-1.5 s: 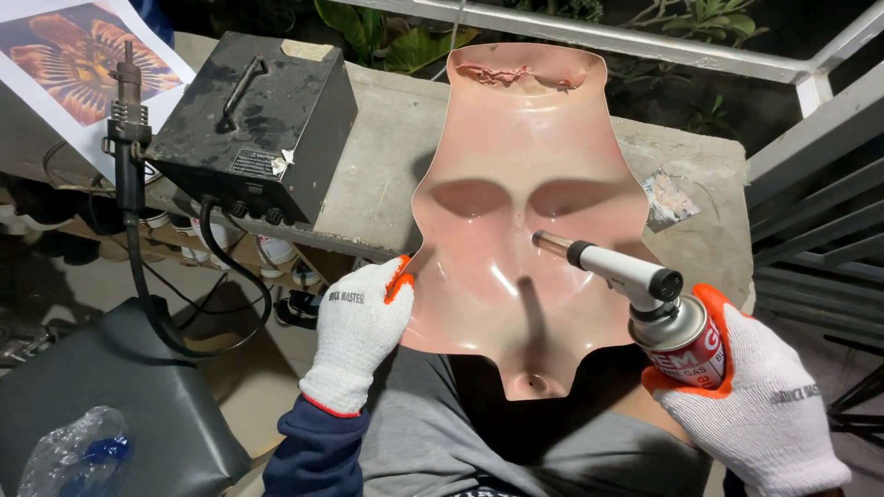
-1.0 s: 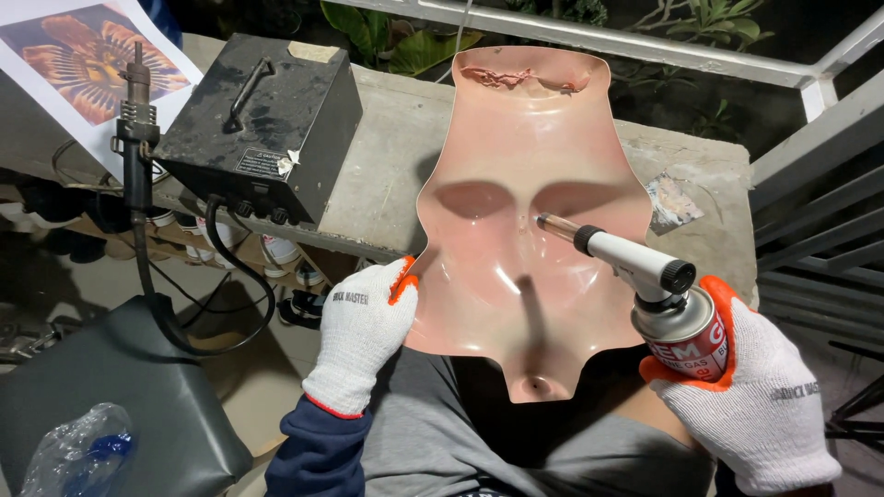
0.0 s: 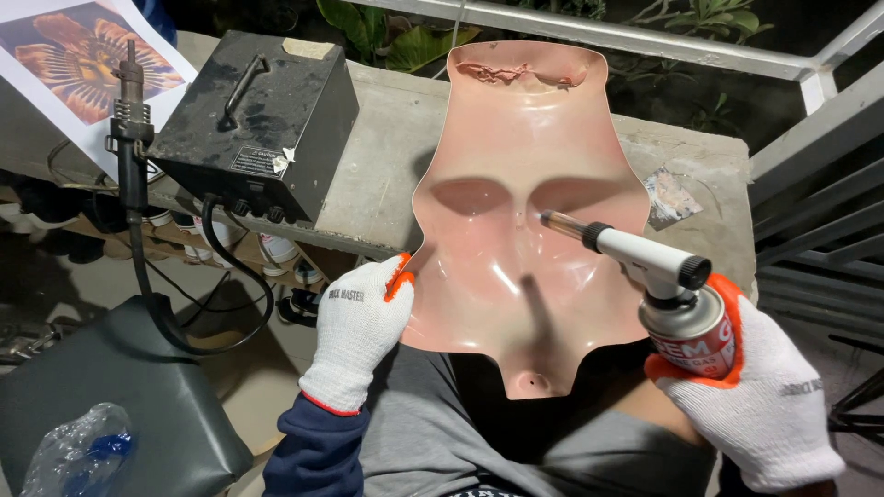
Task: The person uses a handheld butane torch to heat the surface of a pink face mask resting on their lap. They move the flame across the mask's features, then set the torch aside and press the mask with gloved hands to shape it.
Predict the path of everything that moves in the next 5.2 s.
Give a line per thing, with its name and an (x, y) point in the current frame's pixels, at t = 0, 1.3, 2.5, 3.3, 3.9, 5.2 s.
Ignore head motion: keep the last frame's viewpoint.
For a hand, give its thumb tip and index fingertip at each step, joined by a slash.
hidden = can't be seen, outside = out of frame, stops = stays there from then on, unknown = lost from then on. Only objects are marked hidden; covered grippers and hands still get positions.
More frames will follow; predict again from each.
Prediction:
butane torch with red gas canister: (680, 306) (770, 312) (779, 344) (714, 330) (663, 310) (657, 306)
right hand: (654, 369)/(688, 280) (718, 364)/(750, 313) (743, 413)/(773, 340) (687, 401)/(720, 301) (643, 381)/(661, 298) (635, 385)/(661, 289)

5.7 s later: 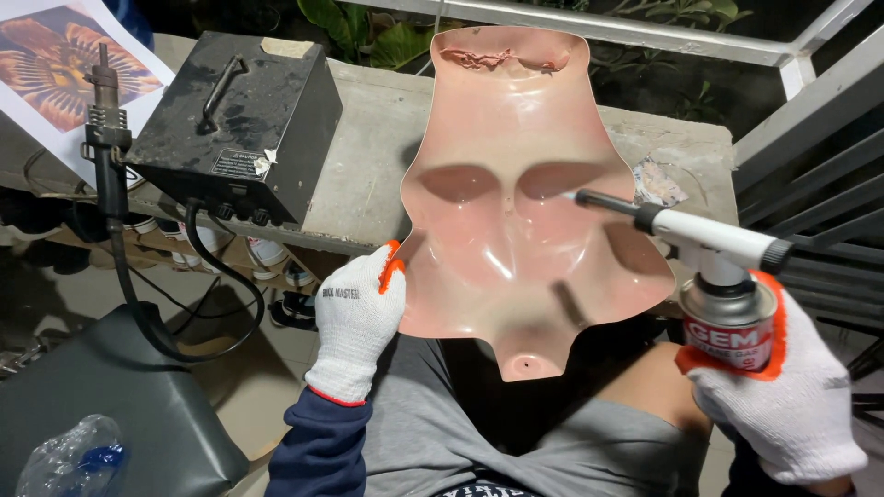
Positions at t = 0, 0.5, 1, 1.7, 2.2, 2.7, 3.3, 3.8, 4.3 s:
butane torch with red gas canister: (724, 295) (724, 321) (725, 345) (770, 320) (777, 289) (686, 289) (652, 293) (753, 285) (712, 305)

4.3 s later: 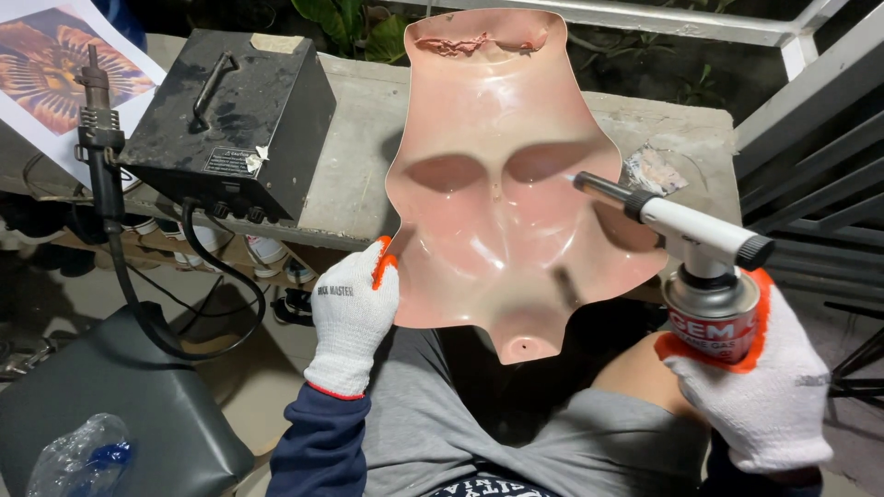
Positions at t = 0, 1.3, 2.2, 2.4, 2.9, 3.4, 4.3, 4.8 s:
butane torch with red gas canister: (709, 290) (760, 305) (753, 286) (739, 289) (713, 280) (653, 286) (620, 257) (623, 272)
right hand: (662, 344)/(705, 276) (719, 372)/(770, 305) (706, 349)/(755, 298) (700, 350)/(735, 304) (674, 352)/(706, 269) (632, 355)/(662, 255) (597, 325)/(617, 238) (607, 341)/(623, 253)

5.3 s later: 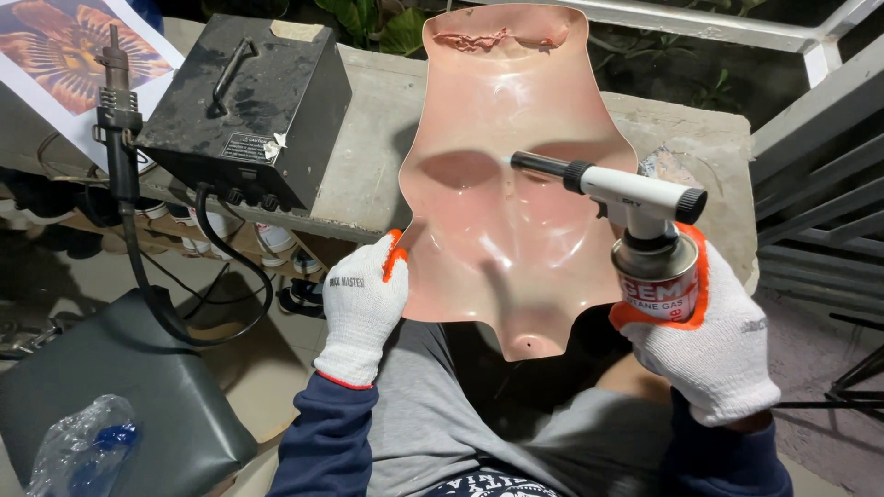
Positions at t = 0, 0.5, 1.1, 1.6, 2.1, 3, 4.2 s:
butane torch with red gas canister: (653, 251) (748, 260) (766, 309) hidden hidden (659, 266) (641, 269)
left hand: (392, 256)/(394, 233) (391, 255)/(394, 231) (389, 256)/(397, 231) (405, 251)/(398, 239) (401, 252)/(398, 235) (391, 253)/(393, 230) (411, 233)/(407, 214)
right hand: (622, 319)/(651, 232) (697, 314)/(748, 247) (721, 379)/(758, 302) unknown

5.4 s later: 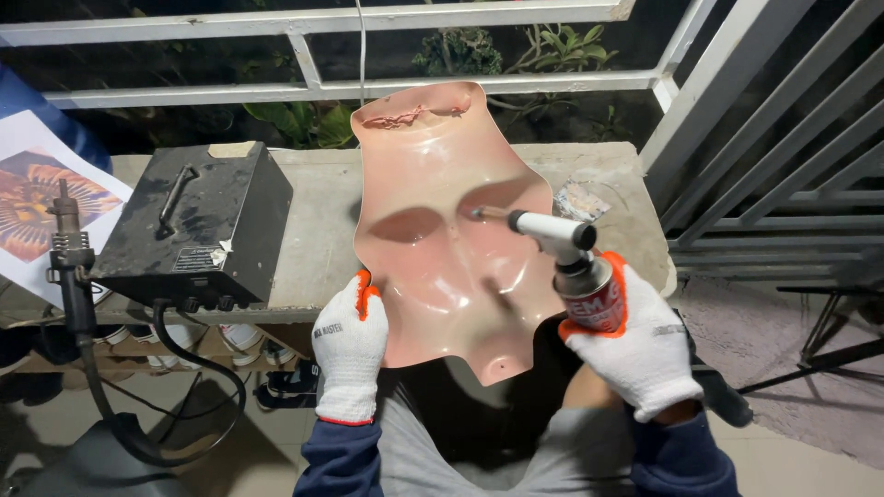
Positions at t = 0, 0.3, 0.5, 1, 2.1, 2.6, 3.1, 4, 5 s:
butane torch with red gas canister: (580, 272) (632, 261) (615, 277) (635, 275) (548, 302) (572, 297) (553, 296) (625, 277) (634, 273)
left hand: (362, 300)/(371, 285) (383, 294)/(370, 284) (372, 299)/(371, 304) (365, 303)/(373, 294) (359, 306)/(368, 290) (365, 306)/(372, 295) (364, 304)/(372, 293) (360, 306)/(366, 315) (364, 303)/(371, 301)
right hand: (567, 330)/(591, 294) (610, 312)/(645, 278) (605, 329)/(637, 300) (612, 332)/(638, 294) (547, 364)/(549, 303) (565, 357)/(576, 284) (545, 355)/(557, 276) (609, 335)/(634, 301) (608, 326)/(650, 299)

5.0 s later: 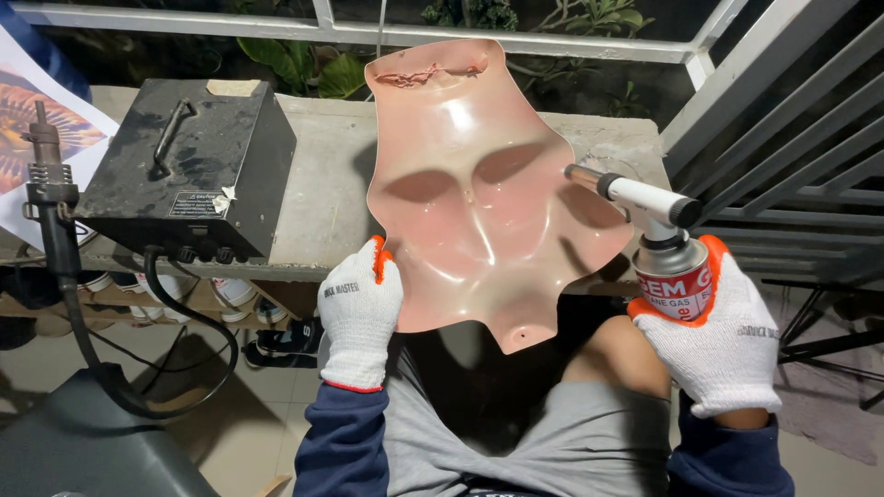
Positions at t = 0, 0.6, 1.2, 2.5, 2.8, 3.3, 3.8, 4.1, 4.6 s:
butane torch with red gas canister: (668, 253) (643, 263) (682, 260) (697, 247) (667, 250) (597, 259) (551, 269) (557, 280) (583, 279)
left hand: (375, 265)/(382, 263) (373, 260)/(380, 246) (370, 262)/(382, 262) (371, 260)/(379, 269) (369, 261)/(380, 265) (372, 258)/(378, 258) (376, 253)/(373, 245) (366, 260)/(375, 256) (366, 261)/(376, 265)
right hand: (635, 305)/(682, 280) (629, 324)/(653, 292) (654, 315)/(699, 291) (665, 301)/(713, 280) (640, 306)/(689, 280) (579, 320)/(601, 268) (528, 327)/(556, 273) (558, 344)/(564, 285) (575, 343)/(586, 281)

